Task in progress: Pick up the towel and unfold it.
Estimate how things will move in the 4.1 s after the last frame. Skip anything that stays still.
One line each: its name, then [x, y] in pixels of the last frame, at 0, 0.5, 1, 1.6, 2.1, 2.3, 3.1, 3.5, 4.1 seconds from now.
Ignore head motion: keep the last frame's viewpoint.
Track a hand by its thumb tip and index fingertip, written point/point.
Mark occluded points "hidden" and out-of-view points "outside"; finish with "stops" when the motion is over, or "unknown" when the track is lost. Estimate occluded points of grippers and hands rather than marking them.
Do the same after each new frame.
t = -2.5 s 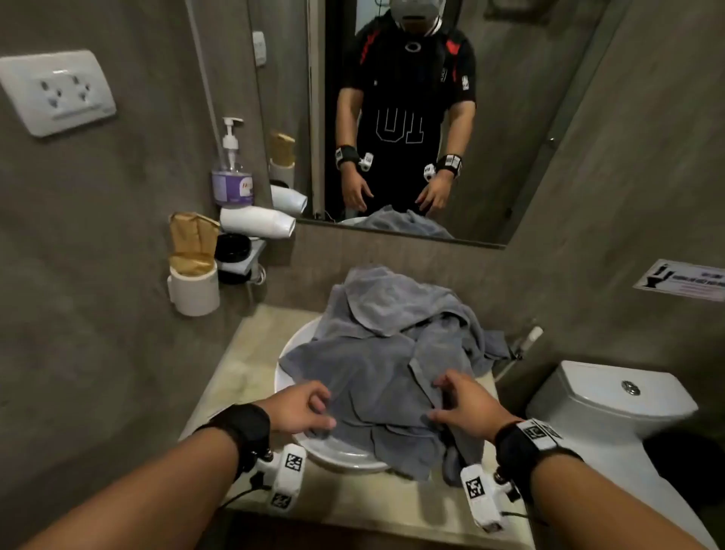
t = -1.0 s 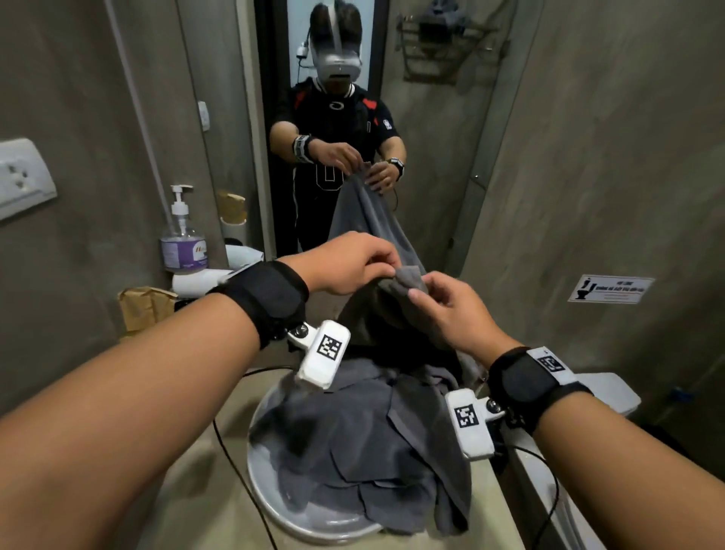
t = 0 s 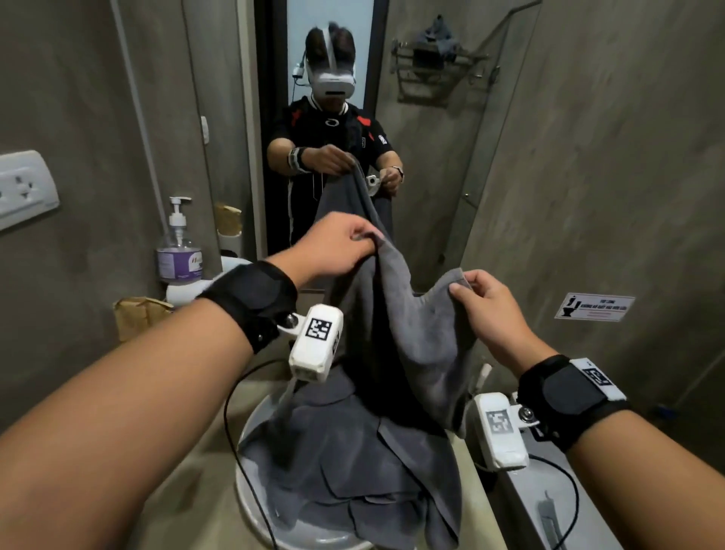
gray bath towel: [402, 329] [385, 375] [403, 377] [388, 388] [393, 388] [396, 388] [414, 372] [431, 332] [410, 136]
left hand: [371, 250]/[380, 251] [373, 308]/[363, 316] [349, 379]/[349, 365] [353, 330]/[351, 331] [330, 399]/[331, 392] [315, 401]/[324, 401] [316, 292]/[322, 291] [301, 141]/[311, 146] outside
right hand: [450, 288]/[449, 292] [390, 322]/[393, 312] [429, 304]/[426, 301] [397, 330]/[407, 306] [401, 331]/[404, 330] [413, 329]/[416, 331] [454, 326]/[450, 322] [520, 189]/[516, 194] outside

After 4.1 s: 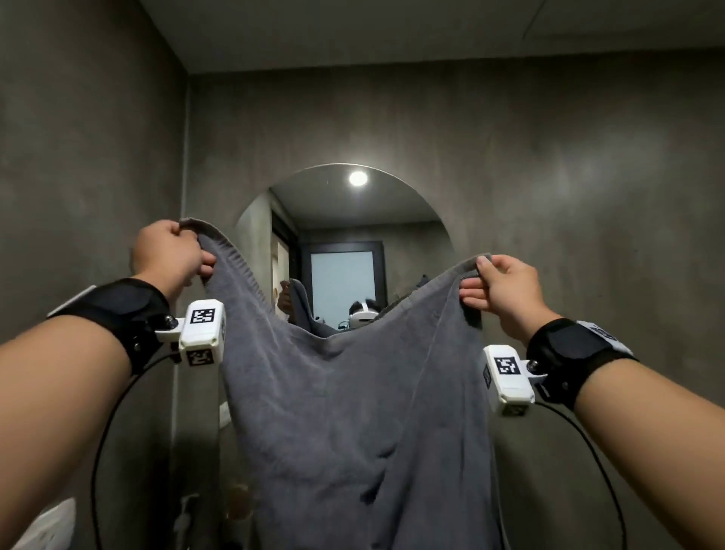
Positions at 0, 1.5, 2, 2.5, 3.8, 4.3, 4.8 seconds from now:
gray bath towel: [362, 437] [339, 286] [345, 326] [348, 339] outside outside outside
left hand: [183, 231]/[194, 239] [155, 99]/[100, 55] [188, 234]/[143, 201] [179, 193]/[155, 192] outside outside outside
right hand: [480, 257]/[477, 266] [530, 110]/[526, 118] [512, 122]/[507, 132] [520, 153]/[515, 160] outside/[379, 537] [396, 543]/[402, 534] [441, 524]/[447, 516]

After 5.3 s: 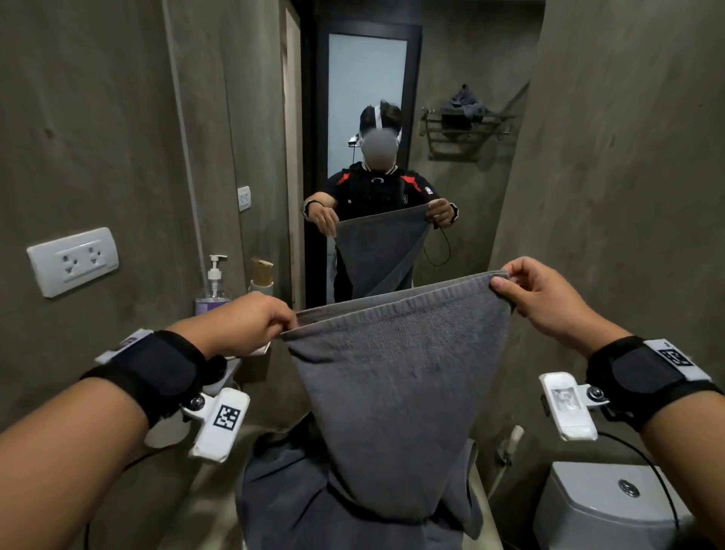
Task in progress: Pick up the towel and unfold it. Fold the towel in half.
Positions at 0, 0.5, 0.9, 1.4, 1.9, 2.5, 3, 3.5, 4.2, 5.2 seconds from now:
gray bath towel: [397, 403] [393, 293] [411, 239] [413, 229] [421, 122] outside outside [413, 171] [390, 431] [387, 410]
left hand: [284, 326]/[294, 341] [281, 139]/[279, 108] [279, 24]/[290, 36] [274, 19]/[284, 47] outside unknown
right hand: [491, 279]/[500, 281] [549, 167]/[542, 167] [593, 40]/[606, 42] [595, 6]/[591, 23] outside unknown

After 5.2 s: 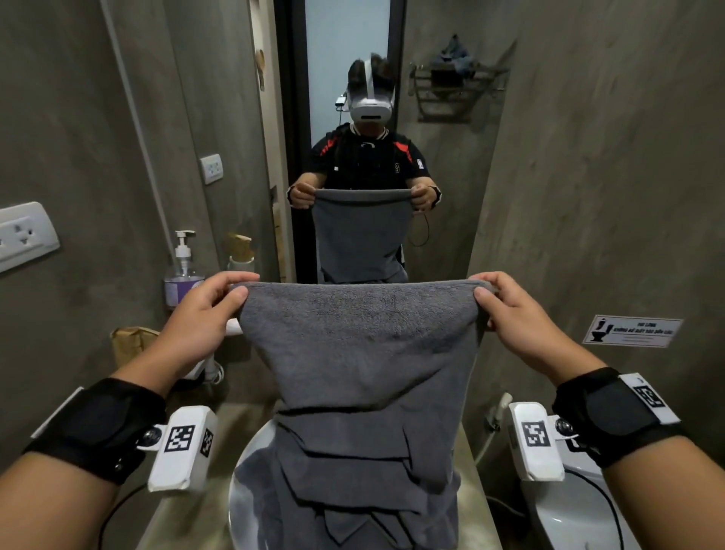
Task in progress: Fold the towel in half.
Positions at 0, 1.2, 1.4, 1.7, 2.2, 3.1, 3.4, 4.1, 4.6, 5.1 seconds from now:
gray bath towel: [362, 391] [363, 377] [363, 380] [362, 390] [361, 393] [364, 390] [356, 399] [363, 385] [364, 382] [362, 393]
left hand: [244, 288]/[260, 280] [240, 270]/[250, 258] [232, 259]/[239, 245] [255, 307]/[252, 270] [254, 314]/[258, 283] [251, 275]/[254, 255] [263, 337]/[258, 277] [247, 284]/[256, 266] [237, 259]/[257, 244] [261, 342]/[265, 282]
right hand: [475, 290]/[467, 287] [485, 270]/[477, 260] [490, 263]/[485, 255] [477, 292]/[479, 284] [474, 308]/[462, 283] [488, 271]/[479, 267] [467, 338]/[465, 282] [486, 281]/[476, 273] [498, 265]/[480, 268] [470, 335]/[462, 288]

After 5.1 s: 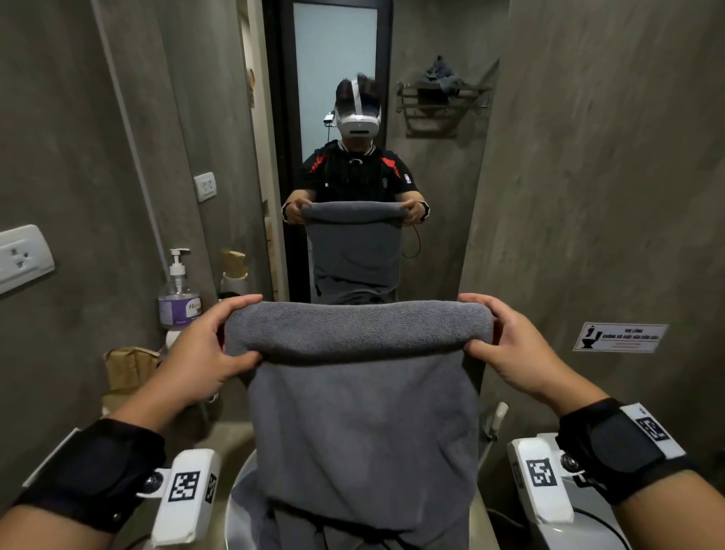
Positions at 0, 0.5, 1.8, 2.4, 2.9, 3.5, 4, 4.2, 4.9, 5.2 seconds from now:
gray bath towel: [362, 408] [366, 401] [357, 404] [364, 389] [362, 398] [364, 408] [367, 326] [371, 236] [366, 127] [356, 253]
left hand: [260, 360]/[263, 300] [256, 331]/[263, 301] [256, 365]/[256, 309] [242, 310]/[240, 287] [221, 284]/[234, 267] [251, 368]/[246, 304] [243, 190]/[241, 182] [231, 40]/[221, 16] outside [246, 136]/[239, 128]
right hand: [466, 347]/[457, 301] [477, 316]/[467, 306] [467, 356]/[458, 306] [478, 308]/[477, 289] [475, 304]/[470, 280] [472, 362]/[463, 304] [488, 196]/[478, 207] [517, 67]/[524, 54] outside [483, 106]/[467, 113]

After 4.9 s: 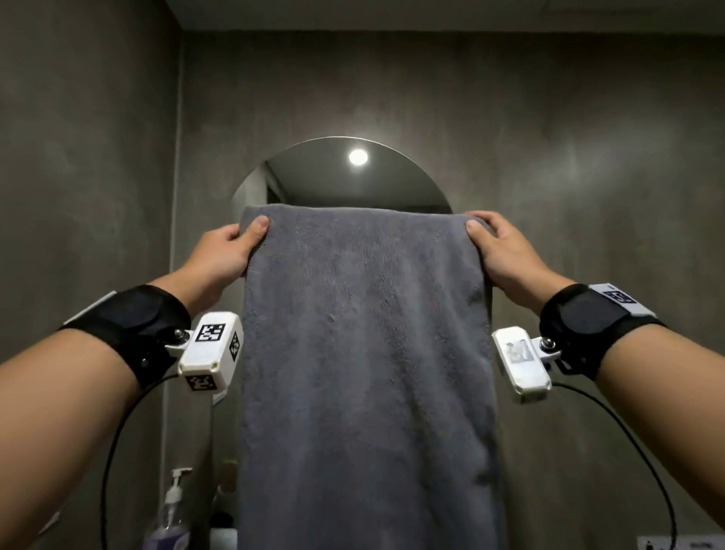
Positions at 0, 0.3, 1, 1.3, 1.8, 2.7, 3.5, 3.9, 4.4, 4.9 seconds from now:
gray bath towel: [368, 374] [365, 492] outside outside outside outside outside outside outside outside
left hand: [266, 213]/[271, 233] [274, 390]/[267, 375] outside/[243, 523] [241, 529]/[242, 524] outside/[246, 536] [248, 527]/[246, 516] [264, 549]/[253, 497] [248, 534]/[245, 500] [257, 468]/[257, 454] [279, 509]/[255, 474]
right hand: [468, 217]/[462, 215] [456, 351]/[445, 354] outside/[463, 502] [472, 542]/[467, 526] [474, 502]/[465, 481] [481, 530]/[480, 522] [481, 542]/[472, 458] [483, 528]/[474, 494] [475, 448]/[482, 422] [457, 506]/[459, 452]

